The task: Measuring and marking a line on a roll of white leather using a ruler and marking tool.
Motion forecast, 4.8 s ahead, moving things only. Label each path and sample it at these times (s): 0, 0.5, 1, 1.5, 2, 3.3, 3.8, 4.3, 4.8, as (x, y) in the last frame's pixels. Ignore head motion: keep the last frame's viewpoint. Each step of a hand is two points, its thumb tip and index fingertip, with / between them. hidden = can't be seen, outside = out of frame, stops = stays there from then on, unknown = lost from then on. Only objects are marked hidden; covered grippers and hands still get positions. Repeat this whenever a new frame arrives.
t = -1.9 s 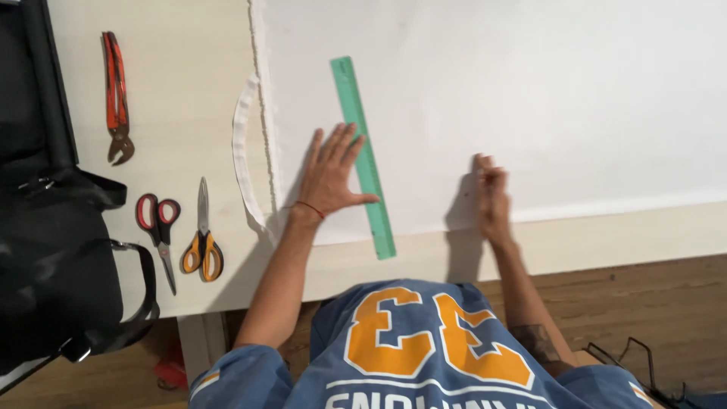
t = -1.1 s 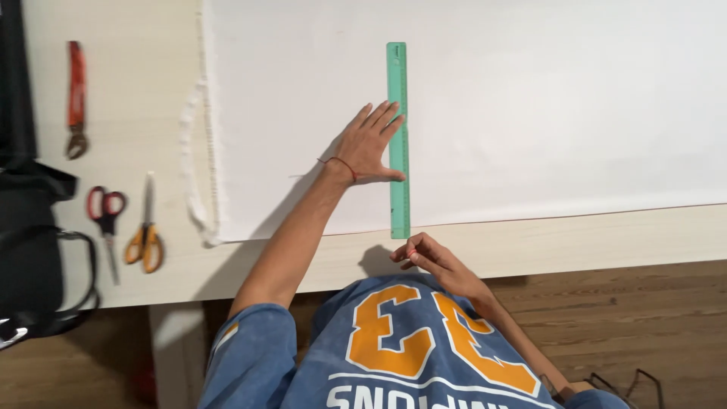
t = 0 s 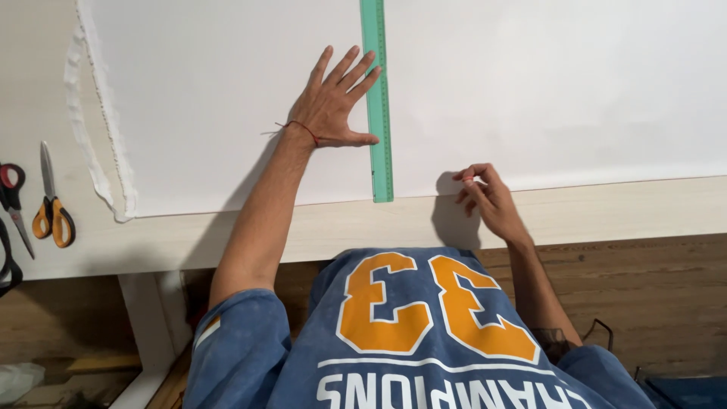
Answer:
green plastic ruler: (377, 92) (377, 86) (374, 88) (375, 87) (376, 82) (368, 80) (364, 83) (363, 82) (364, 90)
small red marking chalk: (469, 180) (436, 17) outside outside outside outside outside outside outside
left hand: (382, 144)/(383, 68) (379, 144)/(382, 68) (377, 144)/(379, 71) (377, 143)/(379, 69) (378, 138)/(379, 63) (376, 136)/(369, 58) (374, 140)/(363, 59) stops
right hand: (469, 180)/(466, 180) (434, 21)/(437, 16) outside outside outside outside outside outside outside

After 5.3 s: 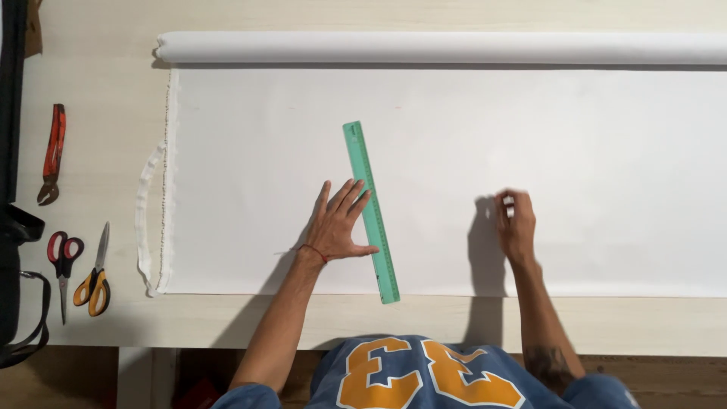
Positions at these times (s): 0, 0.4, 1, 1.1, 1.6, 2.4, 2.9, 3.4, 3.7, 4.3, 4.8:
green plastic ruler: (371, 212) (382, 246) (464, 221) (468, 214) (472, 207) (473, 205) (472, 198) stops
small red marking chalk: (500, 198) (491, 245) (522, 267) (532, 265) (547, 263) (545, 247) (518, 167) (479, 114) stops
left hand: (381, 252)/(371, 193) (395, 285)/(384, 229) (464, 263)/(468, 205) (471, 257)/(473, 199) (475, 251)/(477, 193) (475, 248)/(476, 193) (474, 244)/(476, 191) (472, 244)/(476, 191) stops
right hand: (497, 197)/(498, 194) (494, 249)/(494, 246) (522, 268)/(522, 265) (533, 267)/(534, 263) (548, 265)/(547, 264) (545, 247)/(545, 246) (516, 167)/(517, 163) (485, 115)/(479, 114) stops

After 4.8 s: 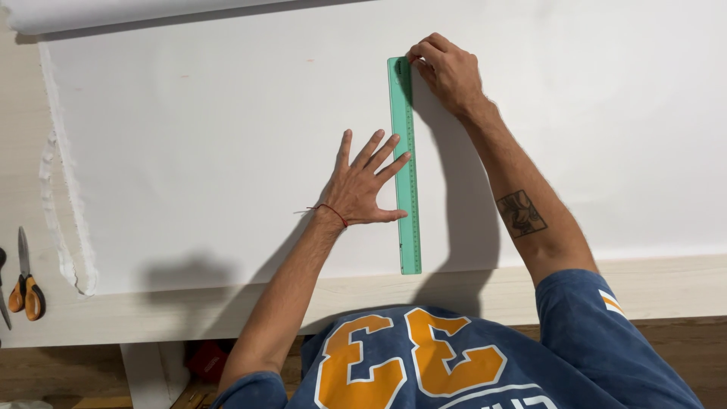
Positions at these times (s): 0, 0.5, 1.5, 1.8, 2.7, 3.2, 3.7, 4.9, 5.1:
green plastic ruler: (404, 166) (405, 158) (405, 159) (404, 157) (394, 162) (395, 158) (395, 165) (182, 110) (176, 97)
small red marking chalk: (410, 59) (411, 61) (416, 48) (410, 46) (417, 47) (414, 43) (462, 51) hidden hidden
left hand: (407, 214)/(409, 153) (408, 208)/(410, 146) (407, 209)/(410, 145) (407, 208)/(409, 145) (405, 213)/(396, 148) (406, 213)/(397, 147) (406, 213)/(397, 150) (186, 168)/(162, 122) (174, 159)/(151, 106)
right hand: (419, 58)/(411, 58) (419, 59)/(412, 59) (420, 46)/(416, 46) (420, 48)/(411, 47) (418, 40)/(415, 39) (419, 38)/(415, 38) (463, 50)/(461, 49) (249, 147)/(250, 145) (242, 132)/(243, 131)

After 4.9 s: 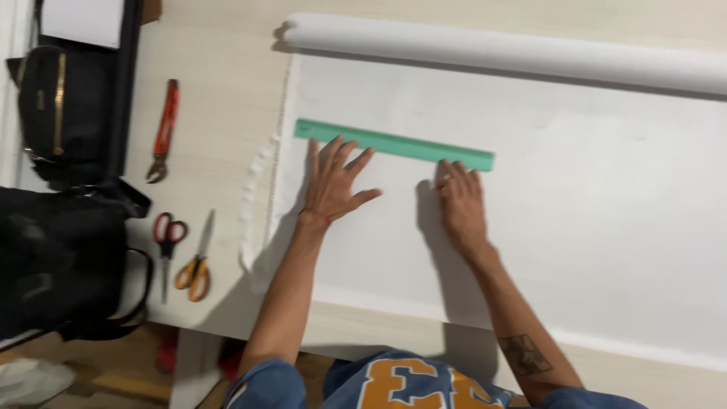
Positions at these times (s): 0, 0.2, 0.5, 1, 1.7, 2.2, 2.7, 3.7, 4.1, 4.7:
green plastic ruler: (394, 144) (392, 132) (393, 125) (391, 121) (388, 118) (387, 119) (387, 118) (388, 130) (470, 164) (507, 144)
small red marking chalk: hidden hidden hidden hidden (448, 143) (422, 115) (385, 109) (348, 278) (443, 306) (584, 323)
left hand: (383, 196)/(373, 151) (378, 187)/(371, 135) (378, 182)/(372, 128) (378, 181)/(372, 125) (378, 180)/(372, 125) (378, 181)/(372, 126) (376, 182)/(370, 128) (376, 178)/(371, 136) (452, 212)/(450, 165) (491, 196)/(485, 147)
right hand: (442, 190)/(440, 188) (439, 175)/(438, 174) (439, 168)/(441, 166) (440, 164)/(441, 162) (447, 146)/(445, 140) (423, 114)/(423, 112) (383, 110)/(384, 108) (348, 282)/(347, 277) (444, 312)/(443, 306) (581, 327)/(585, 320)

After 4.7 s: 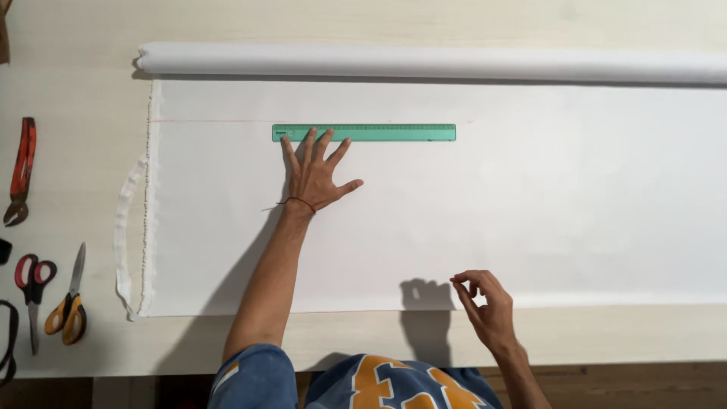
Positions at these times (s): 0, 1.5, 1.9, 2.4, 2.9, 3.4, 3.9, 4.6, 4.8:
green plastic ruler: (365, 133) (364, 126) (366, 126) (363, 125) (360, 126) (360, 126) (380, 151) (450, 159) (458, 160)
small red marking chalk: (453, 281) (405, 226) (401, 121) (391, 117) (311, 116) (358, 200) (411, 292) (513, 290) (562, 260)
left hand: (362, 181)/(348, 139) (359, 183)/(348, 134) (360, 183)/(349, 133) (362, 181)/(349, 132) (359, 181)/(338, 153) (361, 183)/(347, 135) (368, 189)/(366, 159) (447, 210)/(434, 166) (453, 209)/(440, 164)
right hand: (453, 286)/(453, 278) (405, 230)/(404, 223) (403, 126)/(402, 121) (392, 117)/(393, 117) (312, 117)/(312, 114) (211, 191)/(205, 185) (409, 300)/(407, 293) (515, 296)/(514, 287) (559, 262)/(559, 256)

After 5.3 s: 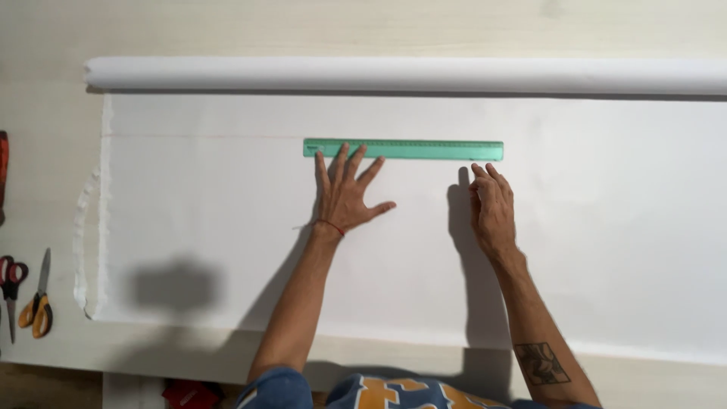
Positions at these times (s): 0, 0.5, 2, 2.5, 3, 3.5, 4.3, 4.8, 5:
green plastic ruler: (403, 149) (405, 147) (399, 149) (397, 149) (405, 190) (444, 164) (451, 163) stops
small red marking chalk: hidden hidden hidden (245, 319) (401, 305) (475, 327) (480, 297) (460, 281) (456, 280)
left hand: (395, 206)/(384, 157) (398, 206)/(385, 156) (397, 203)/(374, 174) (396, 204)/(382, 159) (398, 234)/(393, 193) (435, 207)/(429, 165) (438, 213)/(430, 170) stops
right hand: (471, 192)/(473, 190) (471, 186)/(471, 186) (325, 135)/(328, 132) (256, 320)/(250, 313) (406, 313)/(403, 300) (476, 329)/(479, 315) (482, 302)/(481, 291) (464, 285)/(462, 278) (458, 283)/(457, 276)

